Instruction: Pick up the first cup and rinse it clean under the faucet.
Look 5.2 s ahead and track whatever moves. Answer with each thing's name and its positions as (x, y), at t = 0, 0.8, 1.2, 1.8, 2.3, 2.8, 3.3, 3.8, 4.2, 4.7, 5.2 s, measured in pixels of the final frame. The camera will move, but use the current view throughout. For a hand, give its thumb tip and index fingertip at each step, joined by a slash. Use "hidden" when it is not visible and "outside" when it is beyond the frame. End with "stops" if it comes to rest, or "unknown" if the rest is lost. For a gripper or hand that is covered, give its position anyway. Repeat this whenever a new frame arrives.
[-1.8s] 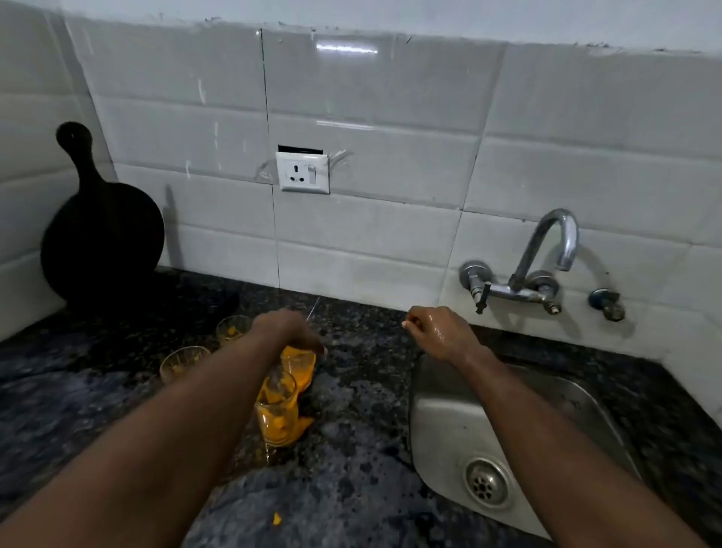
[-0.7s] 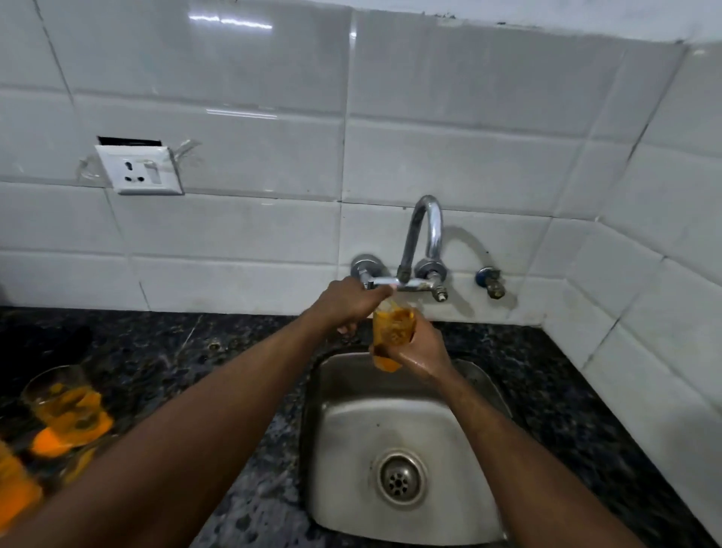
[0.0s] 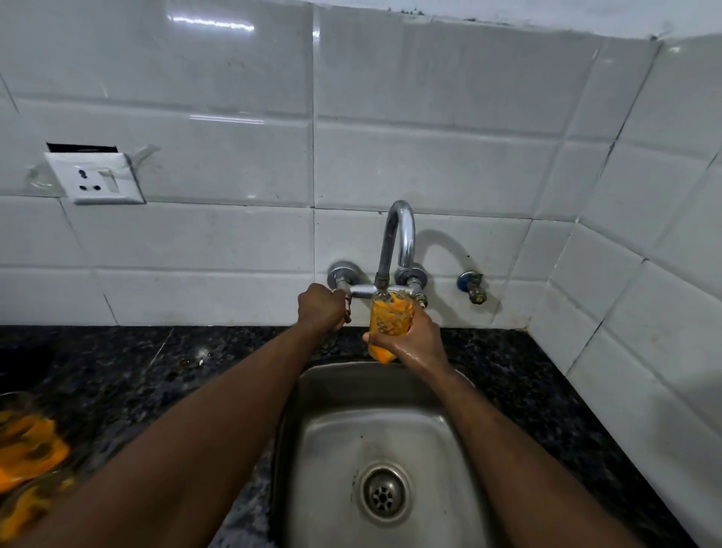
clear patterned glass cup: (390, 325) (382, 337) (384, 340) (372, 346) (382, 324) (378, 337) (375, 329) (374, 334) (374, 337) (376, 329) (377, 328)
left hand: (345, 285)/(342, 309) (362, 333)/(382, 341) (367, 316)/(378, 337) (364, 326)/(373, 343) (372, 299)/(376, 312) (365, 321)/(372, 332) (364, 303)/(372, 316) (357, 311)/(363, 320) (353, 312)/(359, 321) (359, 299)/(369, 312) (355, 299)/(364, 314)
right hand: (364, 336)/(392, 300) (367, 339)/(386, 319) (402, 356)/(389, 352) (374, 364)/(352, 359) (388, 348)/(375, 337) (374, 359)/(357, 348) (377, 349)/(358, 341) (376, 346)/(357, 337) (378, 352)/(363, 343) (386, 354)/(354, 336) (388, 345)/(365, 335)

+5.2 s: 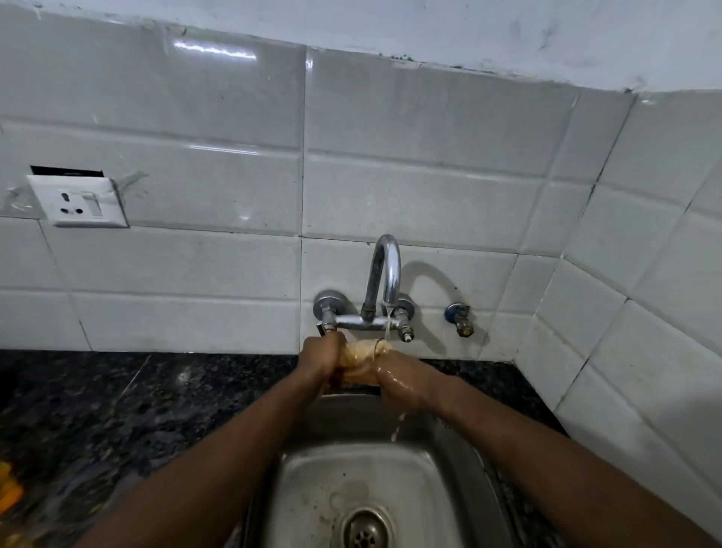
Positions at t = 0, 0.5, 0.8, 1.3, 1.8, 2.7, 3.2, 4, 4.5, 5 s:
clear patterned glass cup: (361, 363) (363, 356) (364, 356) (356, 358) (363, 354) (362, 343) (381, 350) (362, 350) (370, 345) (368, 350)
left hand: (340, 332)/(348, 348) (345, 326)/(353, 341) (350, 322)/(355, 334) (336, 321)/(344, 344) (345, 331)/(349, 347) (349, 322)/(350, 327) (341, 340)/(361, 371) (351, 324)/(358, 337) (360, 314)/(364, 321) (356, 312)/(358, 333)
right hand: (372, 382)/(348, 371) (379, 383)/(341, 367) (373, 381)/(346, 362) (380, 383)/(355, 369) (374, 323)/(373, 355) (374, 318)/(363, 332) (371, 314)/(384, 335) (367, 316)/(366, 334) (365, 380)/(361, 342) (352, 368)/(359, 329)

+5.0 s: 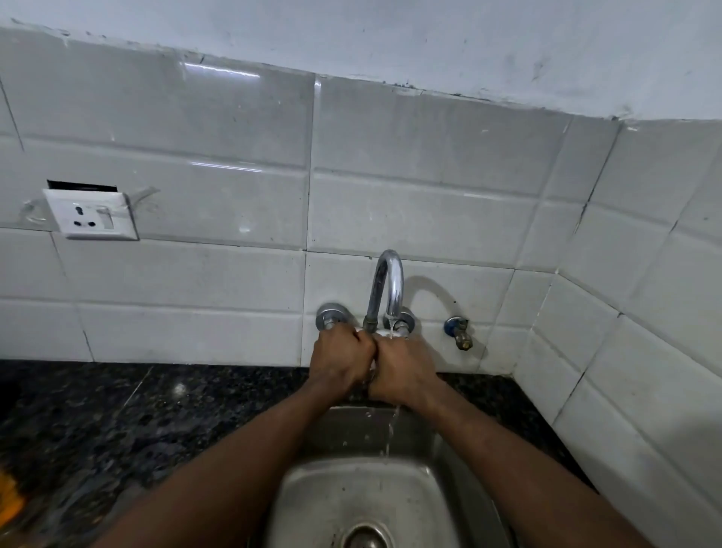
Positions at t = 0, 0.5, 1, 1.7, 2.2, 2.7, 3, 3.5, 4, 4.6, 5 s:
clear patterned glass cup: (371, 362) (375, 357) (378, 360) (376, 361) (370, 353) (367, 360) (374, 383) (381, 372) (364, 360) (367, 363) (377, 357)
left hand: (359, 325)/(361, 345) (372, 325)/(372, 339) (372, 320)/(371, 345) (370, 323)/(372, 349) (339, 334)/(356, 355) (354, 343)/(370, 356) (383, 331)/(370, 349) (368, 355)/(404, 374) (343, 332)/(353, 352) (357, 328)/(349, 340) (357, 312)/(370, 338)
right hand: (355, 379)/(362, 341) (357, 392)/(356, 351) (362, 384)/(369, 340) (363, 382)/(366, 354) (364, 327)/(373, 327) (371, 334)/(374, 340) (374, 376)/(371, 357) (366, 348)/(398, 335) (367, 330)/(364, 347) (368, 377)/(367, 336) (353, 387)/(365, 329)

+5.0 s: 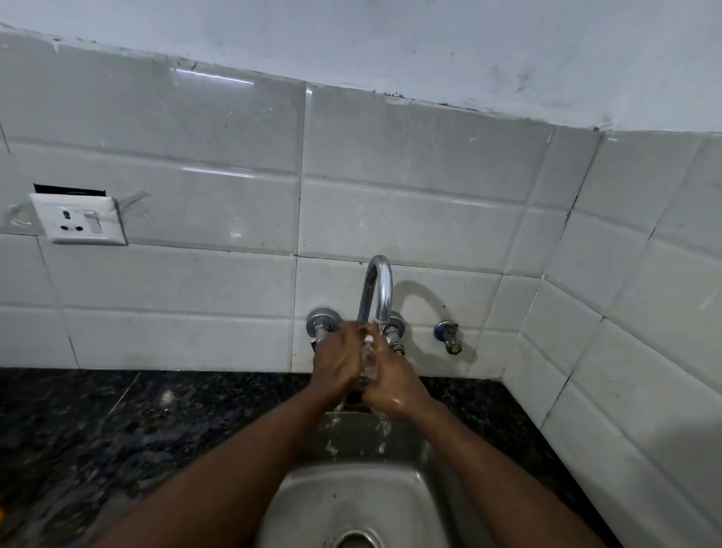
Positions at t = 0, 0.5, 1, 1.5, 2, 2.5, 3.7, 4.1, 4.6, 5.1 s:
clear patterned glass cup: (367, 362) (370, 365) (347, 369) (351, 371) (353, 370) (354, 369) (361, 364) (352, 381) (349, 373) (351, 355)
left hand: (347, 316)/(360, 343) (353, 351)/(373, 373) (328, 338)/(336, 366) (346, 341)/(351, 355) (331, 339)/(339, 359) (341, 333)/(345, 348) (332, 347)/(340, 365) (347, 332)/(345, 344) (339, 361)/(346, 376) (339, 336)/(339, 341)
right hand: (342, 392)/(356, 333) (349, 350)/(366, 350) (358, 400)/(319, 377) (360, 397)/(323, 377) (358, 386)/(336, 375) (357, 387)/(327, 371) (380, 340)/(368, 358) (376, 366)/(359, 377) (360, 343)/(359, 375) (375, 324)/(361, 347)

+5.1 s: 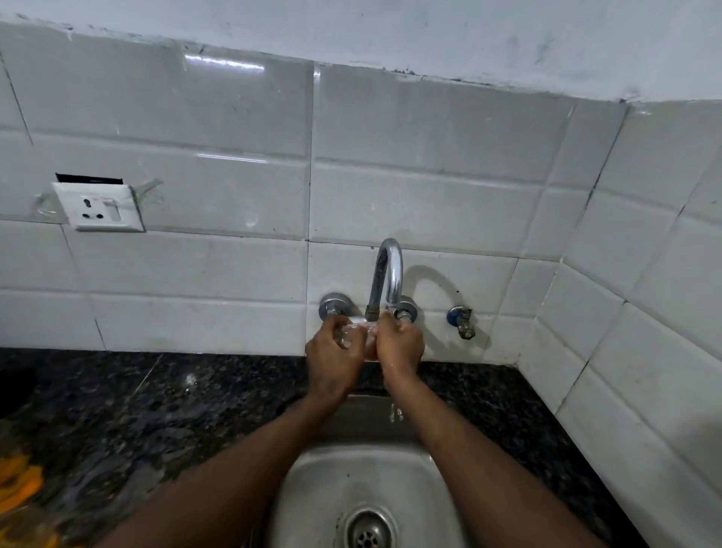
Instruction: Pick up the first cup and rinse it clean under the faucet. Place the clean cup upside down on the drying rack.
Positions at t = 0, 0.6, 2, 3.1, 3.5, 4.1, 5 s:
clear patterned glass cup: (362, 338) (363, 349) (369, 351) (379, 360) (383, 359) (381, 363) (180, 330)
faucet lever handle: (333, 322) (333, 322) (333, 322) (334, 341) (332, 324) (331, 336) (331, 336)
left hand: (350, 319)/(349, 325) (350, 331)/(366, 354) (357, 327)/(365, 344) (327, 334)/(325, 347) (339, 323)/(335, 339) (362, 323)/(366, 347) (98, 333)/(77, 350)
right hand: (386, 308)/(371, 331) (365, 316)/(369, 346) (380, 324)/(372, 344) (367, 347)/(383, 330) (366, 347)/(382, 326) (366, 366)/(386, 346) (149, 352)/(174, 306)

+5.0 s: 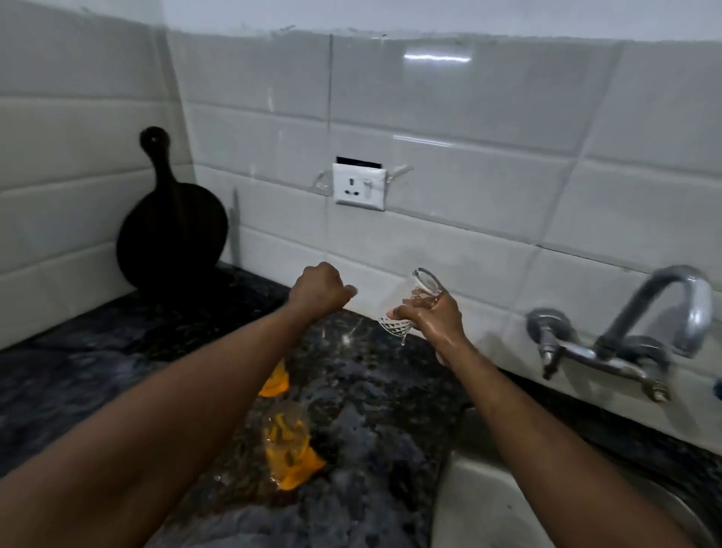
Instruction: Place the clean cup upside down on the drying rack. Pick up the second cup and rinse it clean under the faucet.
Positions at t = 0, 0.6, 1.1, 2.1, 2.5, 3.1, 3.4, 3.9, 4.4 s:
clear patterned glass cup: (411, 305) (259, 278) (214, 283) (213, 293) (213, 293) (213, 293) (213, 293) hidden hidden
clear glass cup with handle: (274, 373) (274, 373) (274, 373) (274, 373) (273, 358) (354, 351) (471, 389) (585, 423) (588, 420)
left hand: (353, 290)/(337, 299) (199, 330)/(179, 332) (207, 343)/(186, 333) (204, 326)/(198, 327) (257, 334)/(233, 350) (345, 323)/(335, 344) (456, 336)/(444, 356) (561, 355)/(542, 367) (562, 350)/(552, 384)
right hand: (388, 317)/(409, 283) (237, 290)/(265, 264) (197, 296)/(219, 269) (215, 295)/(232, 287) (256, 317)/(263, 337) (370, 335)/(359, 349) (496, 385)/(483, 397) (617, 415)/(606, 434) (624, 409)/(611, 427)

